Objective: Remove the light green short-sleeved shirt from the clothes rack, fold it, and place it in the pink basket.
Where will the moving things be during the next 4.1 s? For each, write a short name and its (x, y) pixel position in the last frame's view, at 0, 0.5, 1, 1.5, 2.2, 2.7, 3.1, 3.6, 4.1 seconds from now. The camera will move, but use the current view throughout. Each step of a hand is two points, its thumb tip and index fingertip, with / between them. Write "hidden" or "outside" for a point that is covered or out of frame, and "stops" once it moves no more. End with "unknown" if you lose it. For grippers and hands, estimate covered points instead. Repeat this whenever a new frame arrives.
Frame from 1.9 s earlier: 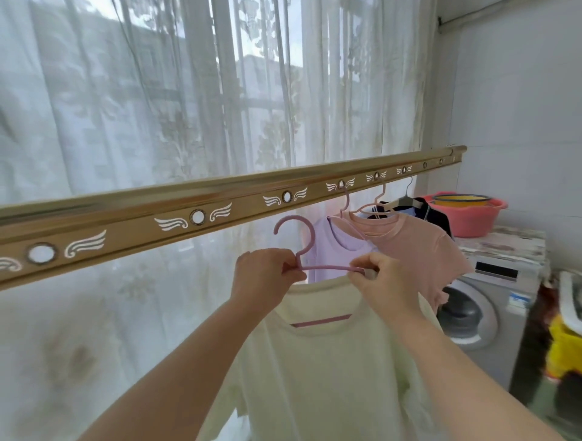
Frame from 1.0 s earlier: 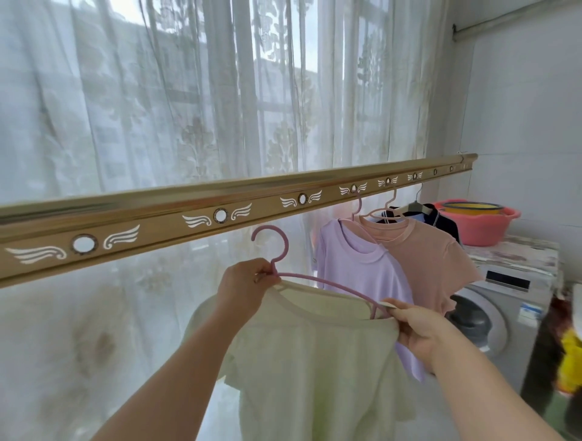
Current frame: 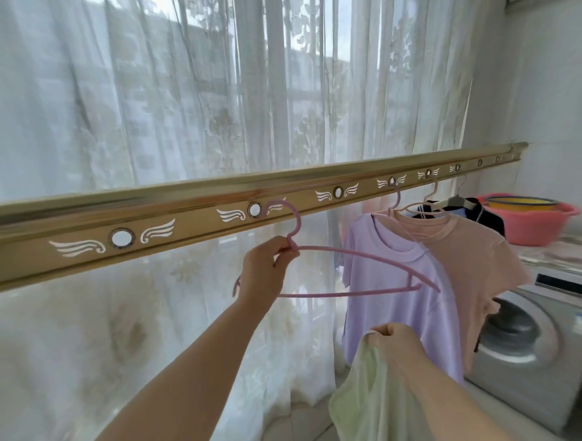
light green short-sleeved shirt: (373, 400) (358, 395) (344, 405) outside outside outside outside outside outside
pink plastic hanger: (305, 262) (286, 252) (273, 291) (273, 291) (273, 291) (273, 291) (273, 291) hidden hidden
left hand: (295, 251)/(297, 249) (273, 239)/(276, 239) (258, 277)/(242, 259) (345, 408)/(341, 364) (482, 294)/(493, 294) outside (581, 277)/(566, 287) outside outside
right hand: (369, 339)/(366, 342) (360, 339)/(358, 341) (358, 322)/(357, 325) (437, 331)/(436, 333) outside outside outside outside outside

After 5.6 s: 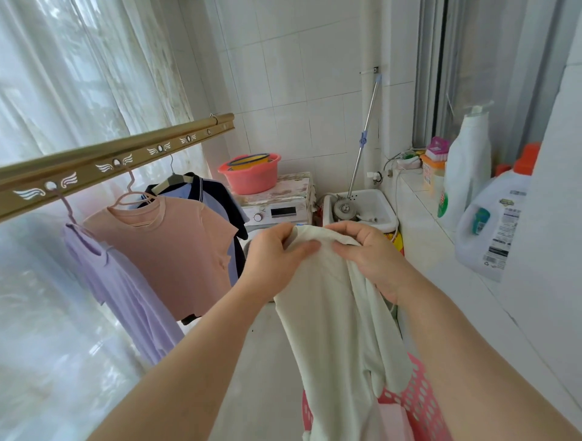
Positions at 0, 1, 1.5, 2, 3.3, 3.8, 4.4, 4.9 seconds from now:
light green short-sleeved shirt: (336, 332) (281, 291) (351, 271) (341, 305) outside outside outside outside
left hand: (318, 243)/(294, 252) (236, 189)/(232, 193) (275, 181)/(273, 188) (284, 230)/(283, 236) outside/(303, 408) outside outside outside
right hand: (328, 243)/(319, 231) (372, 244)/(366, 236) (464, 210)/(438, 197) (468, 288)/(449, 259) outside outside outside outside

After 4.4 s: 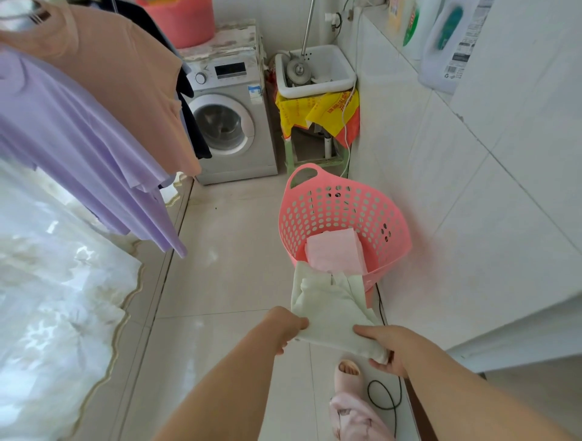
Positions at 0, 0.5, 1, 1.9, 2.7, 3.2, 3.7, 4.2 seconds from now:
light green short-sleeved shirt: (334, 311) (342, 313) (346, 227) (304, 86) (288, 115) (311, 92) (313, 100) (279, 81)
left hand: (305, 320)/(293, 326) (320, 333)/(314, 338) (310, 262)/(289, 244) (265, 167)/(267, 162) (275, 85)/(282, 68) (296, 34)/(273, 46) (275, 62)/(259, 80) outside/(200, 8)
right hand: (351, 335)/(361, 345) (377, 319)/(378, 323) (342, 178)/(326, 177) outside (288, 69)/(277, 70) (298, 51)/(285, 35) (306, 41)/(297, 37) (302, 38)/(287, 34)

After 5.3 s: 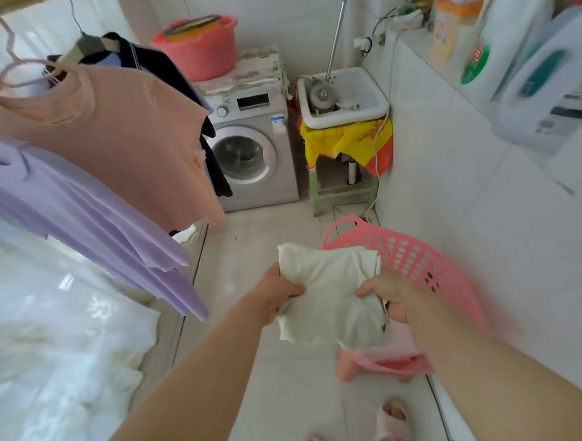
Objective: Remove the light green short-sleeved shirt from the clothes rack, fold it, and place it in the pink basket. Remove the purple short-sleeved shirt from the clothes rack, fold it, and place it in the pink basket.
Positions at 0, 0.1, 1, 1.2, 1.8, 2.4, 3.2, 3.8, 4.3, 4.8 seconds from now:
light green short-sleeved shirt: (331, 296) (341, 298) (386, 295) (386, 297) (363, 303) (363, 303) hidden hidden hidden hidden
purple short-sleeved shirt: (91, 227) (91, 227) (91, 227) (91, 227) (91, 227) (91, 227) outside outside outside outside
left hand: (304, 293)/(299, 267) (313, 299)/(312, 269) (358, 313)/(343, 290) (357, 313)/(345, 298) (317, 302)/(318, 299) (192, 284)/(199, 280) outside outside outside outside
right hand: (357, 300)/(346, 285) (373, 306)/(359, 289) (424, 318)/(428, 313) (419, 317)/(416, 315) (364, 286)/(359, 288) (231, 238)/(223, 236) outside (37, 105)/(29, 107) (31, 53)/(11, 69) (88, 76)/(68, 88)

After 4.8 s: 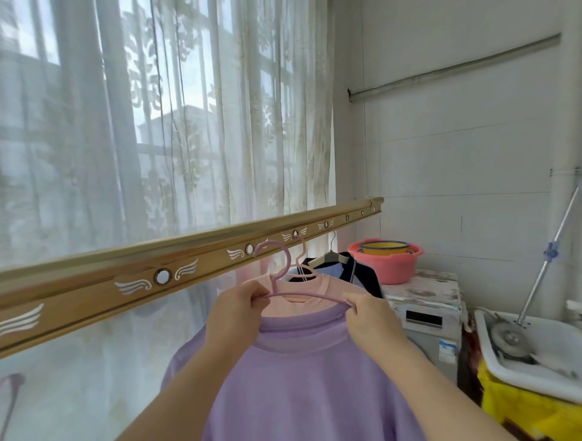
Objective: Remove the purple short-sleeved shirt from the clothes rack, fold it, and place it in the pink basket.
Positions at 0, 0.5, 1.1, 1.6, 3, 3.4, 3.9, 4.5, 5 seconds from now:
purple short-sleeved shirt: (300, 386) (287, 386) (285, 417) (322, 416) outside outside (561, 423) outside outside
pink plastic hanger: (277, 295) (238, 299) (275, 280) (220, 331) (241, 421) stops
left hand: (264, 294)/(271, 297) (217, 306)/(226, 309) (265, 277)/(269, 273) (201, 316)/(207, 312) outside/(283, 433) (327, 354)/(338, 347) (420, 247)/(422, 255) (498, 401)/(450, 390) (510, 338)/(487, 356)
right hand: (357, 309)/(338, 310) (365, 318)/(346, 300) (306, 356)/(321, 367) (303, 351)/(306, 365) (334, 345)/(333, 357) outside/(498, 427) outside outside outside

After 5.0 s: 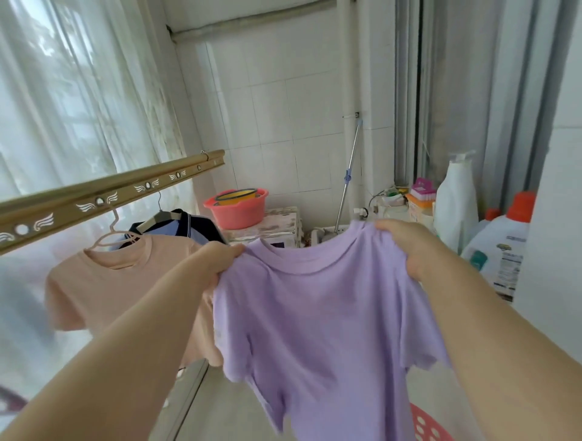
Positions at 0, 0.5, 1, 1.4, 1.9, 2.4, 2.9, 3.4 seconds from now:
purple short-sleeved shirt: (327, 327) (342, 371) (347, 377) (351, 365) (318, 323) (359, 303) (401, 324) outside
left hand: (248, 244)/(242, 260) (316, 263)/(320, 273) (318, 264)/(335, 270) (321, 283)/(319, 264) (308, 220)/(308, 222) (327, 223)/(313, 227) (357, 215)/(342, 222) outside
right hand: (369, 223)/(371, 230) (326, 263)/(313, 264) (315, 301)/(306, 265) (345, 295)/(303, 269) (388, 294)/(387, 300) (438, 256)/(422, 245) (496, 267)/(479, 256) outside

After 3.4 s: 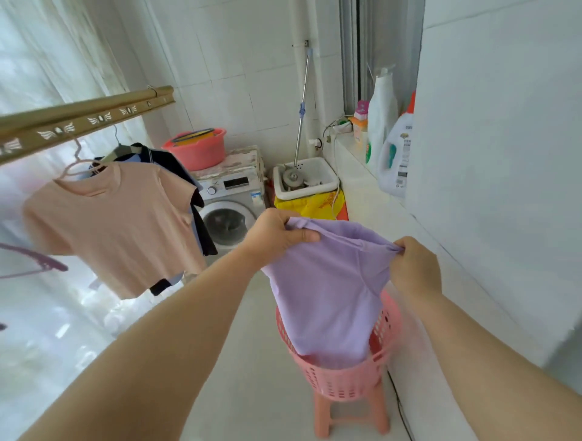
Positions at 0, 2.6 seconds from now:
purple short-sleeved shirt: (329, 286) (350, 415)
left hand: (317, 237)/(301, 243) outside
right hand: (404, 256)/(394, 252) (367, 381)/(367, 378)

